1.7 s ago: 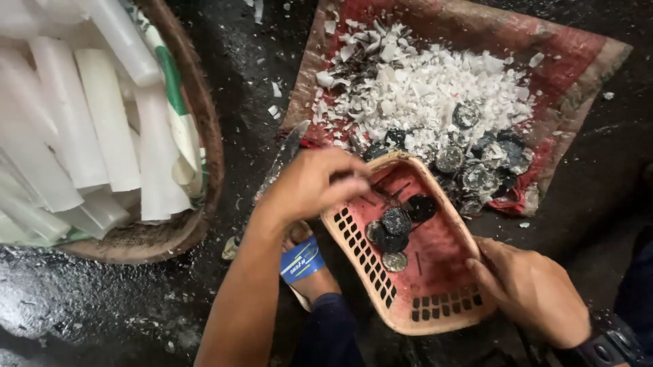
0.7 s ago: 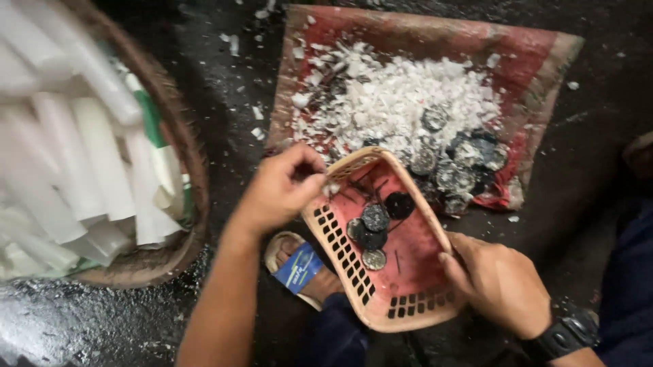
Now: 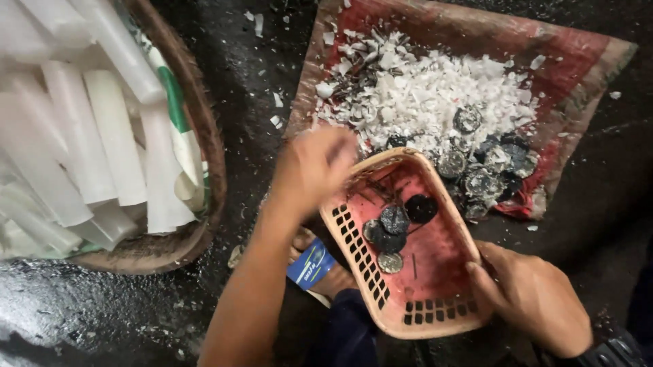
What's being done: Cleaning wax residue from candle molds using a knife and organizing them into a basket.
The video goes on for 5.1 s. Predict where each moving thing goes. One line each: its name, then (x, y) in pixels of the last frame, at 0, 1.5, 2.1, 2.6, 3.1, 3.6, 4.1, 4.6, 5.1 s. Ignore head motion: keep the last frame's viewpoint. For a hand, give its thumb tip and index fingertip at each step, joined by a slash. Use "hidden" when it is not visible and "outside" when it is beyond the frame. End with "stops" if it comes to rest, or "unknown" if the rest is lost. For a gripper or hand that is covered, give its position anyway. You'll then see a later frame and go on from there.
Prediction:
left hand: (350, 144)/(354, 147) (337, 94)/(344, 92) (333, 106)/(336, 108) (355, 153)/(366, 153) (329, 89)/(331, 89) (348, 74)/(356, 70) (319, 82)/(314, 71) (336, 85)/(338, 84) (347, 125)/(354, 120)
right hand: (470, 269)/(482, 273) (469, 270)/(476, 266) (470, 271)/(473, 262) (470, 271)/(475, 266) (470, 271)/(472, 264) (470, 271)/(465, 253) (470, 271)/(465, 249) (470, 271)/(469, 256) (470, 273)/(476, 269)

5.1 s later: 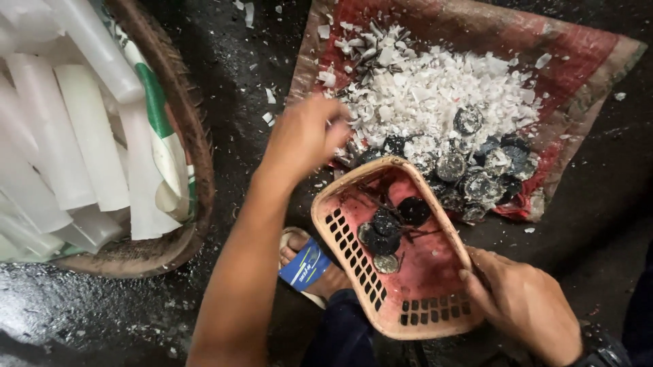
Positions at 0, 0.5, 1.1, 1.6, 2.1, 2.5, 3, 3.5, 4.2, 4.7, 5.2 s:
left hand: (342, 125)/(349, 119) (332, 85)/(333, 85) (320, 118)/(325, 104) (315, 101)/(319, 81) (333, 87)/(336, 80) (332, 125)/(339, 125) (322, 105)/(324, 97) (335, 93)/(328, 85) (322, 97)/(330, 68) (342, 102)/(341, 100) (325, 109)/(326, 106)
right hand: (467, 279)/(473, 274) (467, 278)/(466, 262) (465, 276)/(466, 266) (465, 278)/(467, 266) (465, 278)/(464, 257) (464, 279)/(464, 264) (463, 280)/(459, 260) (464, 279)/(465, 262) (464, 280)/(461, 258) stops

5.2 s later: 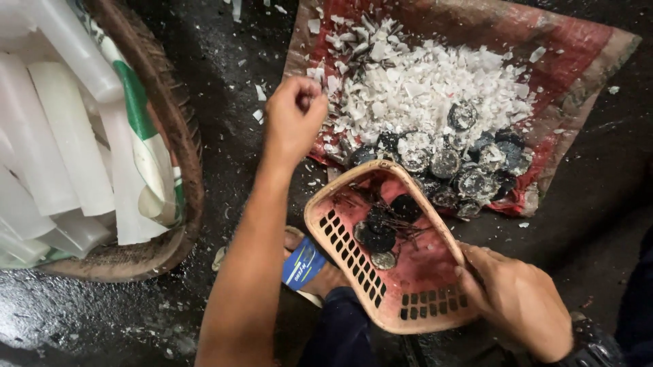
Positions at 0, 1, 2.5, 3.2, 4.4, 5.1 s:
left hand: (318, 103)/(319, 100) (324, 110)/(329, 105) (315, 130)/(316, 131) (332, 102)/(336, 92) (316, 98)/(320, 75) (324, 84)/(325, 78)
right hand: (462, 275)/(456, 251) (460, 274)/(458, 258) (462, 274)/(457, 252) (467, 276)/(465, 250) (468, 274)/(475, 263) (465, 272)/(477, 267)

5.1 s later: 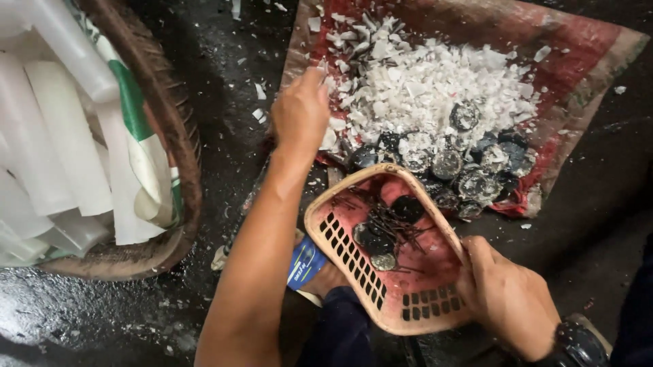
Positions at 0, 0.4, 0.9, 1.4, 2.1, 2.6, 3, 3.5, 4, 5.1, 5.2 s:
left hand: (324, 83)/(325, 77) (346, 79)/(351, 78) (336, 110)/(338, 111) (352, 173)/(354, 204) (356, 90)/(334, 79) (295, 72)/(295, 76) (321, 83)/(327, 80) (327, 138)/(350, 135) (319, 85)/(331, 103) (325, 99)/(326, 100) (322, 99)/(323, 97)

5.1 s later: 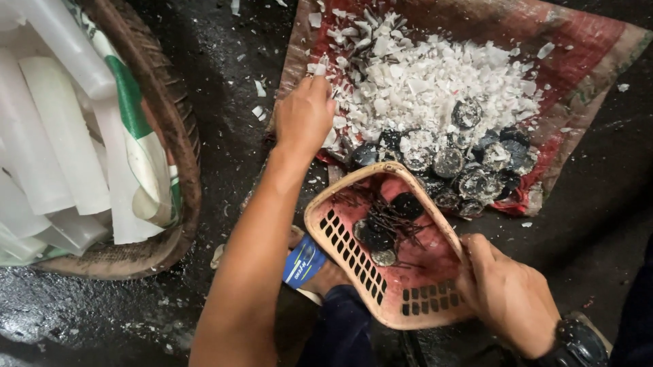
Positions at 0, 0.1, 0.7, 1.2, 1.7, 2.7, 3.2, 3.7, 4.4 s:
left hand: (325, 96)/(326, 97) (322, 95)/(323, 93) (344, 103)/(348, 100) (334, 85)/(337, 90) (364, 65)/(360, 51) (380, 173)/(381, 170) (350, 56)/(357, 54) (342, 76)/(347, 71) (302, 83)/(301, 91)

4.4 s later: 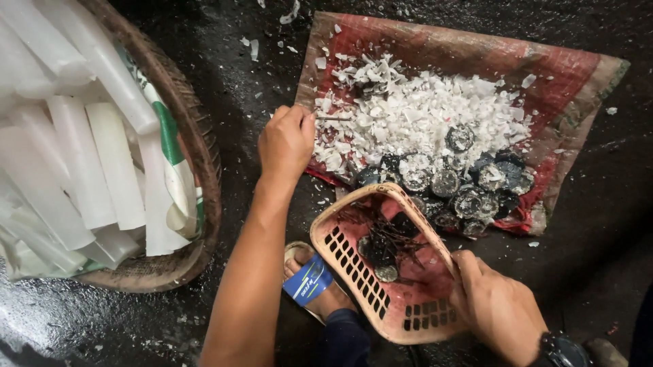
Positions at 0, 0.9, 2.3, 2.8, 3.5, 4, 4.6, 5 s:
left hand: (309, 115)/(308, 122) (365, 158)/(358, 177) (373, 115)/(351, 92) (321, 92)/(331, 86) (341, 97)/(336, 99) (342, 98)/(346, 100) (360, 100)/(366, 104) (347, 101)/(346, 101)

